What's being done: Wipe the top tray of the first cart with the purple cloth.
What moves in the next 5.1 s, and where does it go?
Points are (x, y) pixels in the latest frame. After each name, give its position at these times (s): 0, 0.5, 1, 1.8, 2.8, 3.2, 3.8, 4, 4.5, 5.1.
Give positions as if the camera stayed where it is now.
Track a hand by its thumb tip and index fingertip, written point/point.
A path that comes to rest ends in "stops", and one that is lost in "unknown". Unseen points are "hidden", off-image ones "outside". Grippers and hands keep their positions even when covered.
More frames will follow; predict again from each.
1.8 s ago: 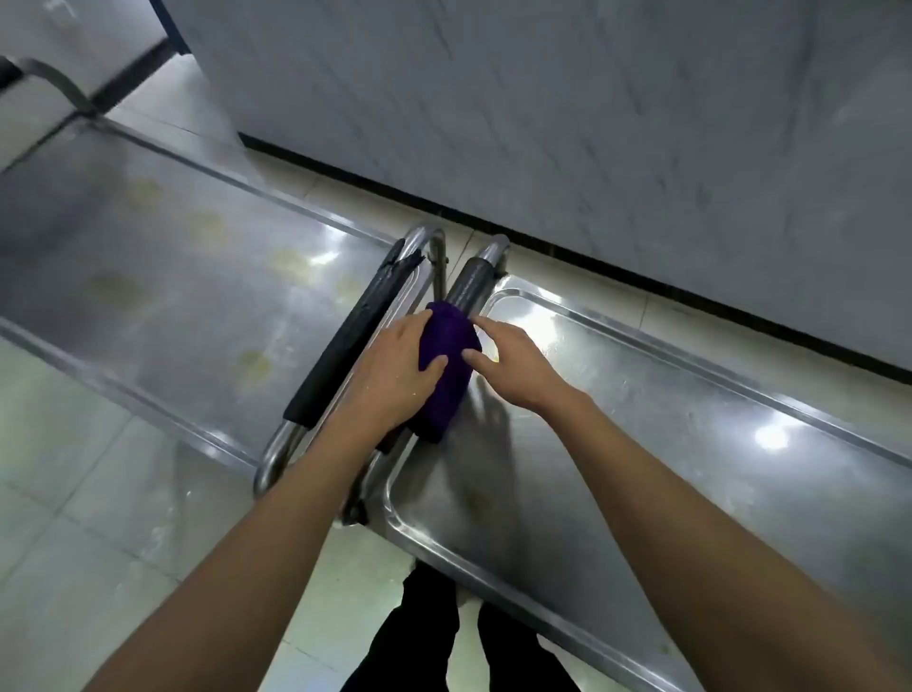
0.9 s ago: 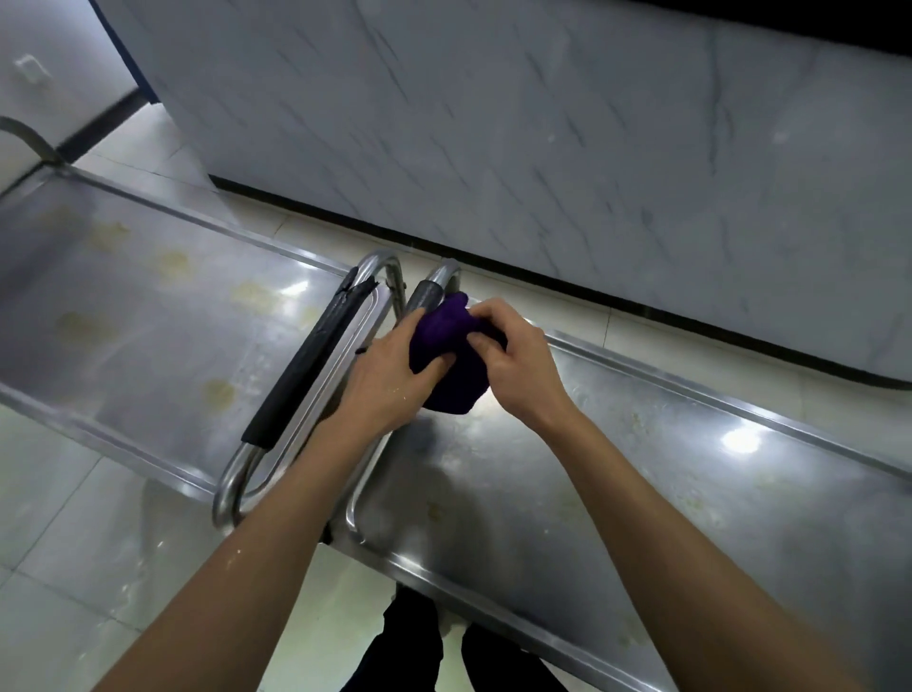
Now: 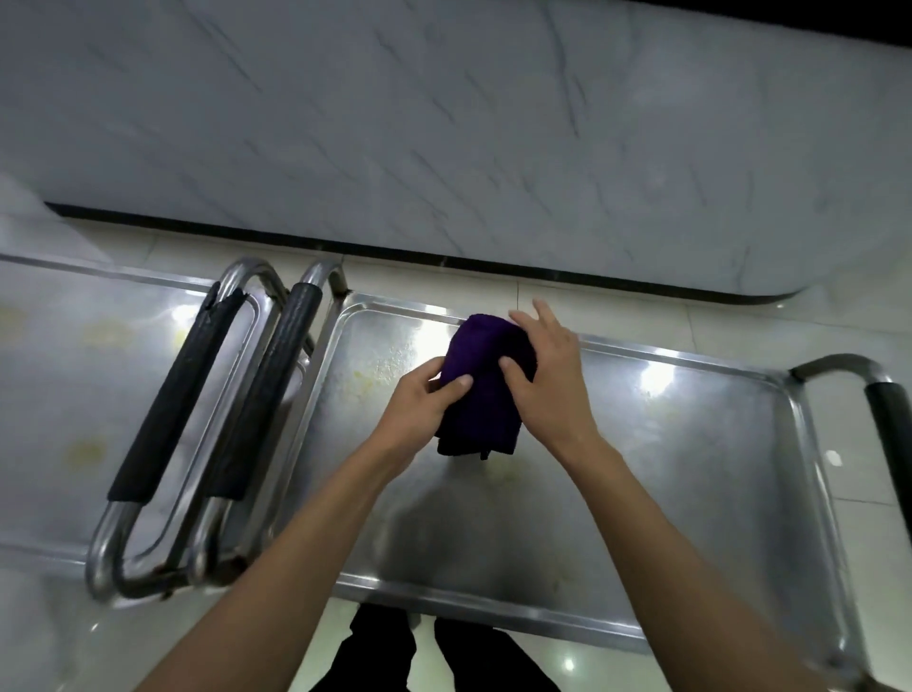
purple cloth: (482, 385) (412, 368) (377, 334) (361, 339) (396, 344) (479, 359) (571, 379) (558, 376) (449, 372) (332, 380)
left hand: (468, 378)/(474, 363) (403, 360)/(405, 345) (364, 326)/(357, 309) (341, 384)/(319, 345) (359, 391)/(334, 357) (442, 382)/(438, 362) (474, 385)/(470, 385) (468, 383)/(467, 384) (381, 406)/(378, 380) (288, 439)/(274, 393)
right hand: (507, 358)/(509, 317) (412, 397)/(419, 352) (378, 362)/(378, 328) (346, 352)/(344, 321) (382, 358)/(379, 332) (464, 369)/(463, 342) (559, 387)/(559, 358) (542, 386)/(545, 355) (431, 390)/(435, 353) (313, 398)/(313, 358)

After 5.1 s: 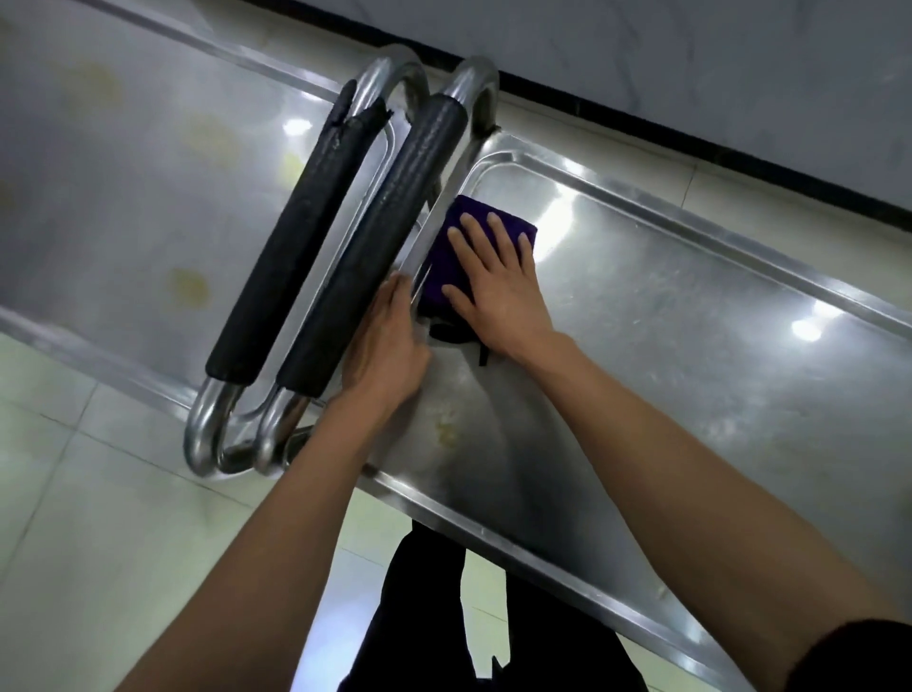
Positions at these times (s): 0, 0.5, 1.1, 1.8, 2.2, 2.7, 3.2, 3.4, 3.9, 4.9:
purple cloth: (476, 267) (502, 287) (660, 378) (734, 435) (628, 396) (486, 347) (442, 326) (464, 352) (621, 435) (635, 494)
left hand: (411, 332)/(403, 269) (442, 335)/(426, 271) (594, 375)/(596, 340) (634, 411)/(637, 385) (523, 395)/(527, 354) (407, 369)/(408, 324) (397, 349)/(391, 308) (407, 359)/(409, 323) (561, 424)/(562, 395) (531, 465)/(539, 425)
right hand: (449, 286)/(457, 230) (479, 301)/(483, 254) (634, 388)/(647, 340) (706, 442)/(723, 392) (599, 407)/(611, 354) (463, 363)/(472, 313) (416, 340)/(416, 293) (442, 367)/(442, 317) (594, 450)/(606, 397) (604, 507)/(622, 456)

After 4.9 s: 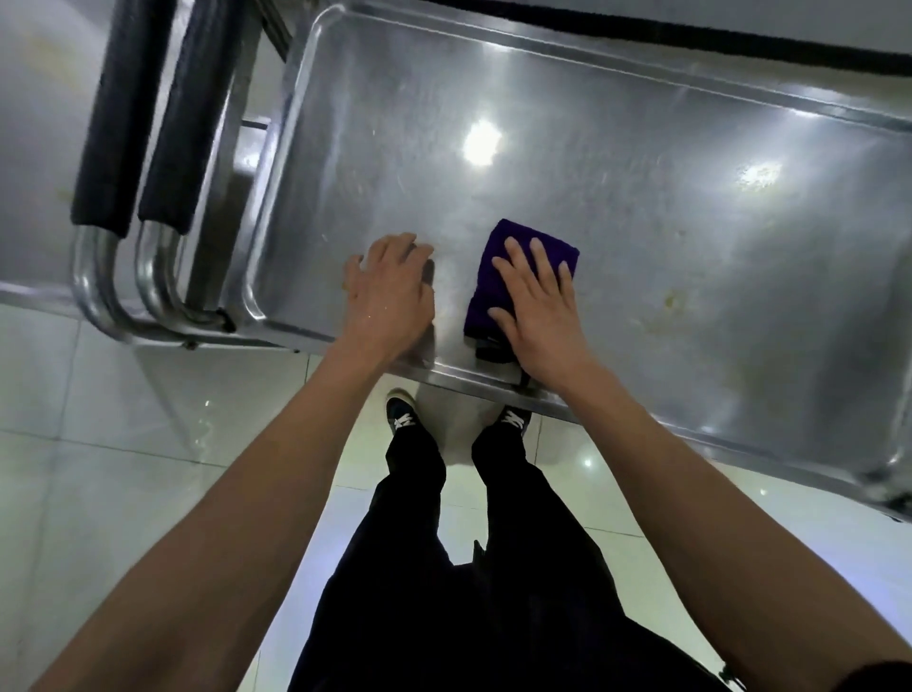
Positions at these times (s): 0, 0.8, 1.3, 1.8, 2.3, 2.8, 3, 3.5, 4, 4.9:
purple cloth: (520, 288) (299, 266) (375, 294) (555, 330) (597, 315) (632, 183) (643, 145) (657, 122) (810, 155) (889, 203)
left hand: (419, 281)/(423, 248) (254, 310)/(246, 260) (299, 303)/(299, 273) (491, 306)/(488, 286) (542, 296)/(535, 284) (573, 189)/(570, 183) (583, 161)/(579, 155) (603, 155)/(601, 135) (717, 168)/(724, 143) (746, 173)/(741, 154)
right hand: (496, 308)/(503, 259) (282, 286)/(268, 240) (360, 316)/(352, 266) (536, 351)/(539, 299) (584, 331)/(579, 280) (628, 197)/(619, 142) (645, 166)/(632, 103) (642, 123)/(652, 78) (795, 153)/(808, 111) (866, 201)/(890, 160)

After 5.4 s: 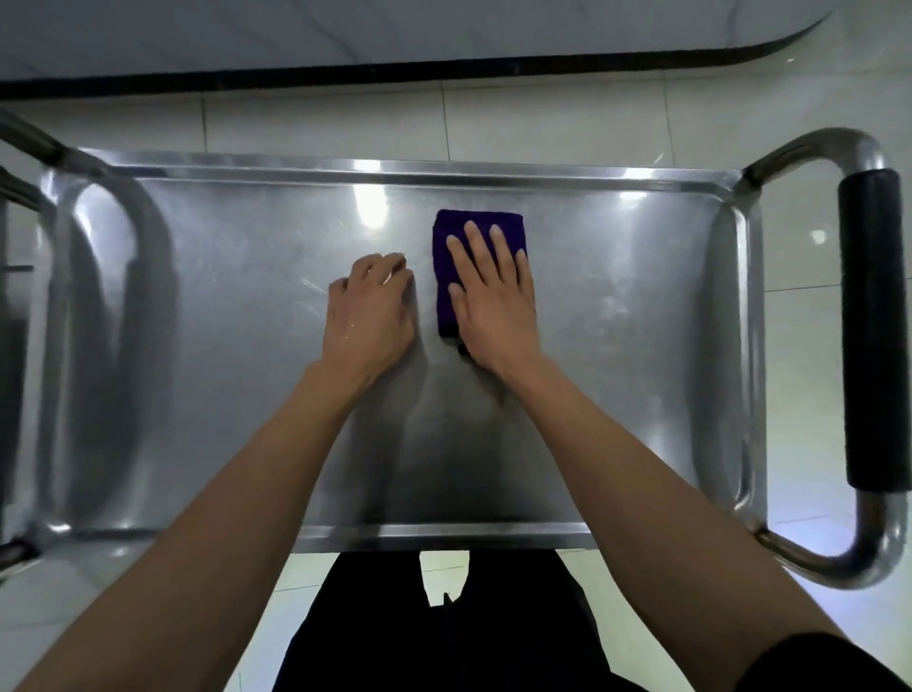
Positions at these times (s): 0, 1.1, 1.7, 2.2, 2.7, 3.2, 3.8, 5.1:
purple cloth: (480, 277) (706, 317) (698, 347) (548, 349) (475, 383) (628, 395) (710, 450) (492, 492)
left hand: (395, 303)/(400, 277) (583, 322)/(584, 292) (579, 339)/(582, 311) (406, 368)/(415, 343) (407, 375)/(409, 349) (541, 387)/(544, 359) (597, 408)/(599, 379) (410, 481)/(408, 458)
right hand: (459, 287)/(461, 240) (691, 319)/(703, 278) (680, 350)/(697, 309) (529, 356)/(537, 311) (459, 395)/(459, 346) (612, 404)/(617, 357) (690, 455)/(706, 412) (477, 506)/(479, 456)

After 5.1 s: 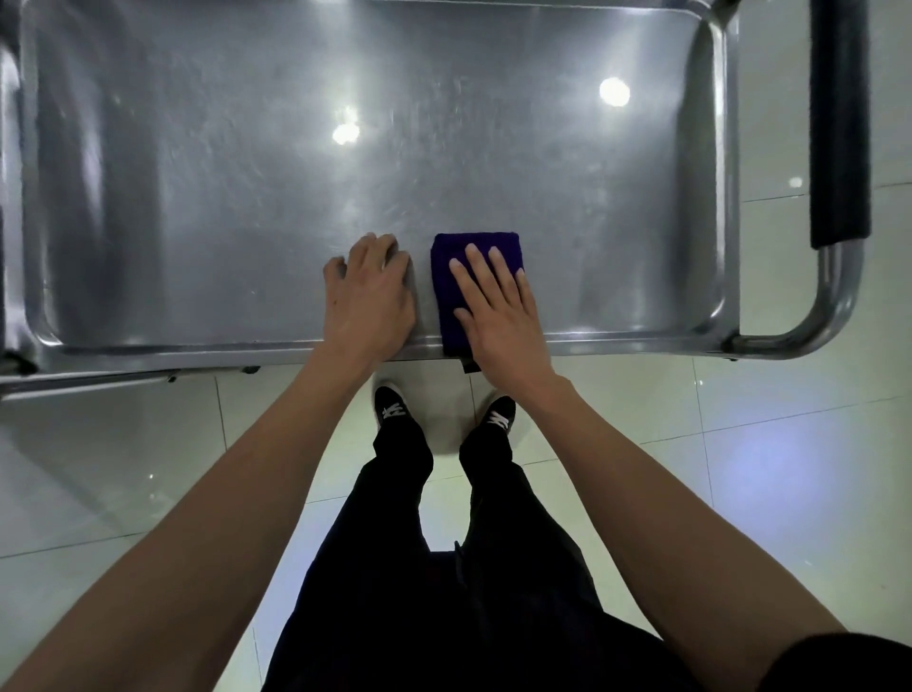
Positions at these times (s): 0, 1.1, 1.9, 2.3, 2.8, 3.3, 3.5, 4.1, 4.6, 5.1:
purple cloth: (479, 297) (695, 300) (702, 96) (706, 44) (710, 183) (680, 310) (680, 308) (667, 156) outside (657, 121)
left hand: (399, 279)/(396, 266) (621, 287)/(620, 258) (626, 144)/(618, 119) (627, 165)/(619, 116) (619, 169)/(620, 132) (612, 208)/(618, 167) (617, 210)/(616, 171) (580, 149)/(574, 128) (578, 152)/(573, 120) (581, 145)/(579, 104)
right hand: (465, 310)/(465, 263) (680, 302)/(698, 260) (688, 98)/(710, 55) (693, 44)/(713, 1) (694, 189)/(720, 143) (660, 340)/(672, 278) (652, 338)/(672, 273) (647, 160)/(655, 111) outside (641, 126)/(641, 79)

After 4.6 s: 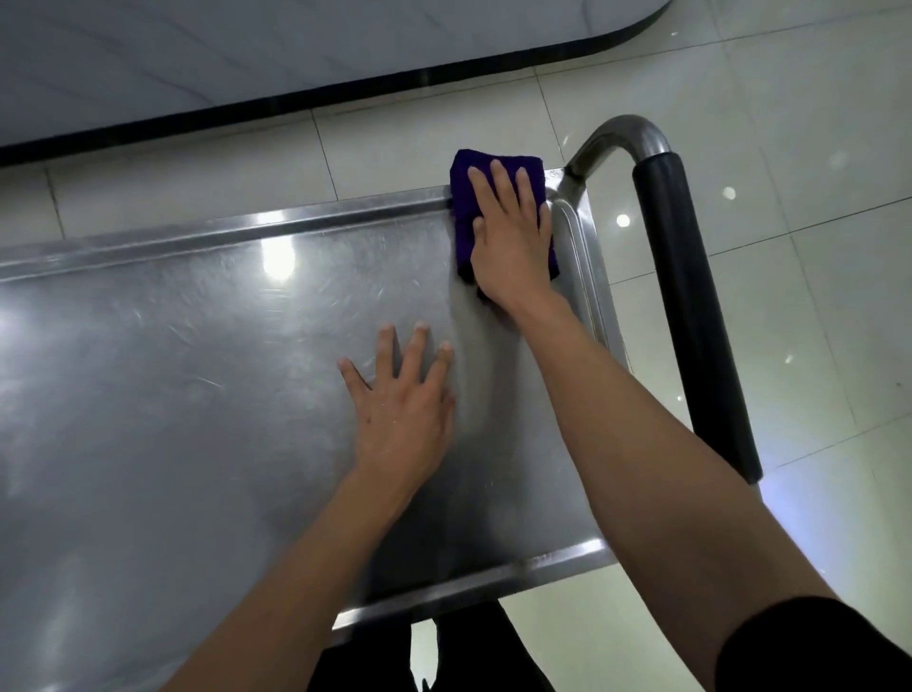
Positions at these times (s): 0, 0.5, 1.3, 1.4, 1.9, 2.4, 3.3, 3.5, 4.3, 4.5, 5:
purple cloth: (503, 218) (522, 352) (531, 543) (524, 532) (469, 399) (440, 227) (458, 484) (460, 553) (411, 404) (386, 317) (346, 255)
left hand: (444, 391)/(436, 350) (447, 384)/(439, 336) (438, 405)/(412, 357) (419, 402)/(392, 364) (375, 402)/(375, 362) (382, 394)/(378, 351) (369, 422)/(361, 367) (370, 422)/(359, 370) (319, 421)/(301, 377) (321, 419)/(289, 373) (316, 417)/(288, 367)
right hand: (485, 221)/(482, 171) (506, 360)/(496, 312) (515, 559)/(502, 504) (508, 548)/(495, 492) (451, 409)/(444, 359) (421, 231)/(413, 181) (439, 501)/(427, 449) (442, 570)/(429, 519) (392, 414)/(384, 363) (364, 327)/(355, 273) (325, 269)/(307, 215)

